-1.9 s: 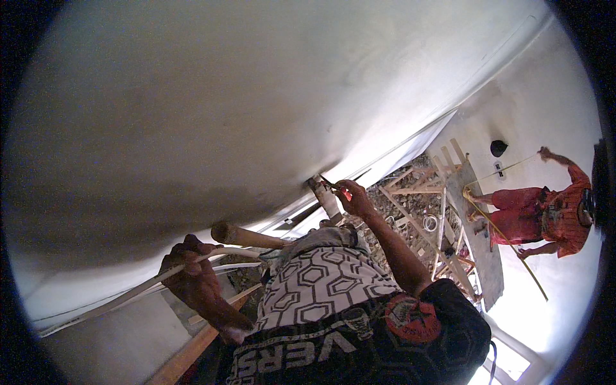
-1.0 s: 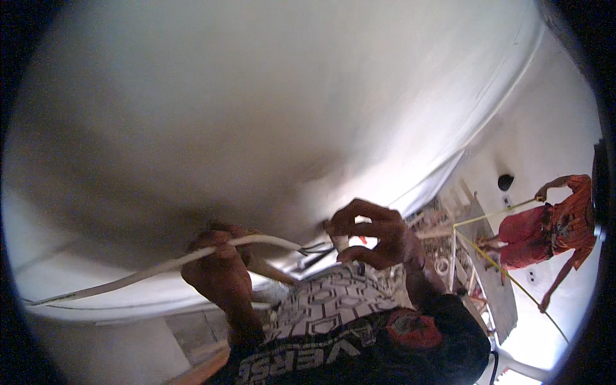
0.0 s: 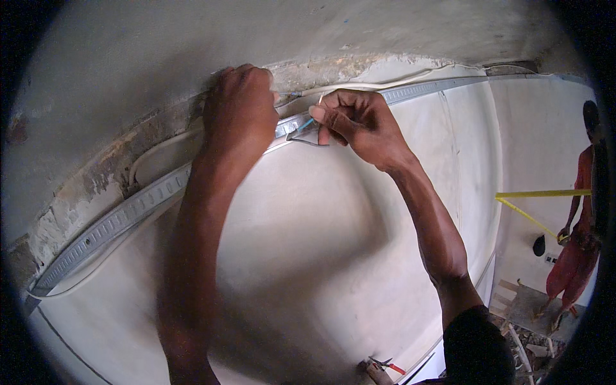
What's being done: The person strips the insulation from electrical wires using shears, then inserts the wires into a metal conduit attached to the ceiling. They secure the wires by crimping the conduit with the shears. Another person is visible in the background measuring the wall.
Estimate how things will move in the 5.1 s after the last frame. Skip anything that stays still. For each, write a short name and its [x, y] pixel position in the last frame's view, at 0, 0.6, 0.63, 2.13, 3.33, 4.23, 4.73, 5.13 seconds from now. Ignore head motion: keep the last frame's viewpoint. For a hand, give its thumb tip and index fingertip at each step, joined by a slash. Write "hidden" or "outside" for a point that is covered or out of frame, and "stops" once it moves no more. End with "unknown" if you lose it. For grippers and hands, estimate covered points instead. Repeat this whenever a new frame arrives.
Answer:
long white electrical cable: [149, 219] [123, 254] [123, 254] [110, 251] [137, 223] [127, 198] [121, 201] [120, 202]
white cable with blue wire end: [380, 85] [390, 74] [391, 73] [403, 75] [401, 76] [389, 80] [381, 75] [384, 78]
left hand: [267, 97]/[264, 81] [275, 86]/[272, 90] [274, 85]/[271, 90] [275, 102]/[271, 96] [265, 111]/[266, 98] [257, 96]/[261, 89] [256, 82]/[256, 81] [255, 83]/[257, 82]
right hand: [313, 110]/[317, 121] [287, 100]/[286, 99] [286, 101]/[286, 99] [299, 83]/[297, 64] [292, 86]/[285, 86] [298, 87]/[288, 83] [288, 97]/[291, 85] [294, 83]/[287, 84]

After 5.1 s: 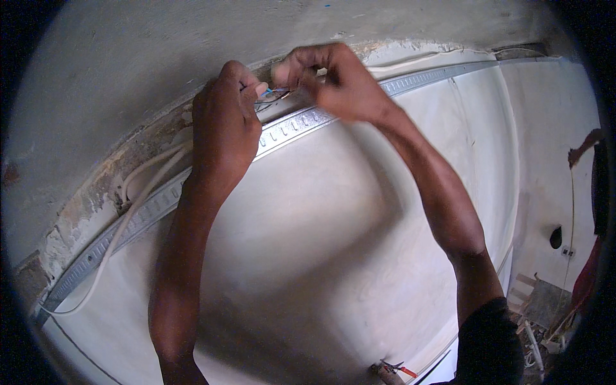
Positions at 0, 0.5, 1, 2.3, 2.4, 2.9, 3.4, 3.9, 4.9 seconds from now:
long white electrical cable: [128, 218] [126, 220] [127, 219] [129, 225] [131, 225] [130, 225] stops
white cable with blue wire end: [385, 68] [364, 76] [419, 58] [394, 66] [422, 60] [400, 63] [383, 66] [385, 66] [363, 75]
left hand: [249, 87]/[251, 86] [255, 93]/[258, 90] [253, 91]/[255, 88] [255, 91]/[255, 89] [253, 92]/[255, 88] [254, 88]/[255, 86] [256, 87]/[255, 88] [262, 85]/[257, 85] [266, 94]/[270, 93]
right hand: [288, 83]/[281, 85] [279, 98]/[282, 103] [288, 99]/[282, 96] [286, 92]/[288, 80] [290, 83]/[285, 85] [290, 92]/[282, 88] [288, 88]/[283, 85] [295, 83]/[283, 80] [293, 107]/[302, 101]

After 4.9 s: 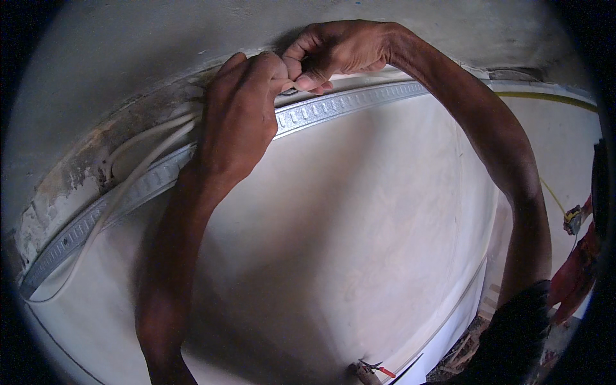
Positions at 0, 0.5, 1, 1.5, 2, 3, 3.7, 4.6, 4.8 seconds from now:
white cable with blue wire end: [375, 75] [438, 68] [327, 80] [438, 69] [429, 71] [331, 76] [414, 71] [389, 76] [406, 78]
left hand: [275, 79]/[280, 78] [272, 73]/[272, 72] [273, 76]/[263, 80] [268, 91]/[274, 80] [259, 96]/[265, 81] [263, 85]/[271, 77] [259, 93]/[268, 76] [258, 92]/[262, 79] [261, 82]/[266, 77]
right hand: [301, 96]/[308, 92] [296, 87]/[301, 87] [297, 84]/[294, 88] [291, 88]/[299, 88] [292, 82]/[293, 82] [294, 83]/[293, 83] [314, 78]/[302, 78] [301, 89]/[295, 71] [309, 80]/[300, 78]

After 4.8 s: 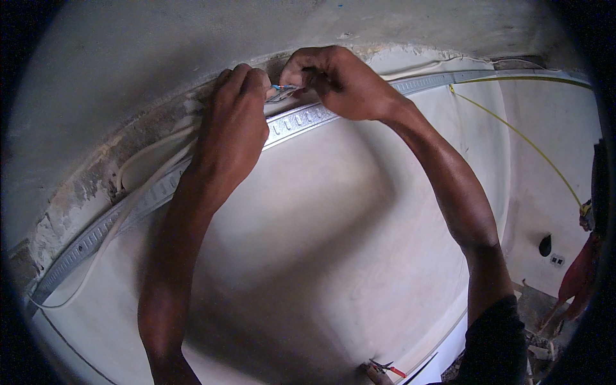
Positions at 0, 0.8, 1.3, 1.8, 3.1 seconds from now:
long white electrical cable: [121, 218] [101, 223] [81, 245] [103, 219] [112, 230]
white cable with blue wire end: [399, 74] [375, 67] [372, 67] [395, 68] [386, 77]
left hand: [257, 91]/[261, 85] [256, 77]/[249, 75] [261, 80]/[247, 72] [269, 77]/[252, 83] [263, 102]/[264, 92]
right hand: [304, 84]/[294, 83] [289, 123]/[289, 108] [207, 155]/[211, 137] [297, 91]/[311, 75] [297, 97]/[292, 83]

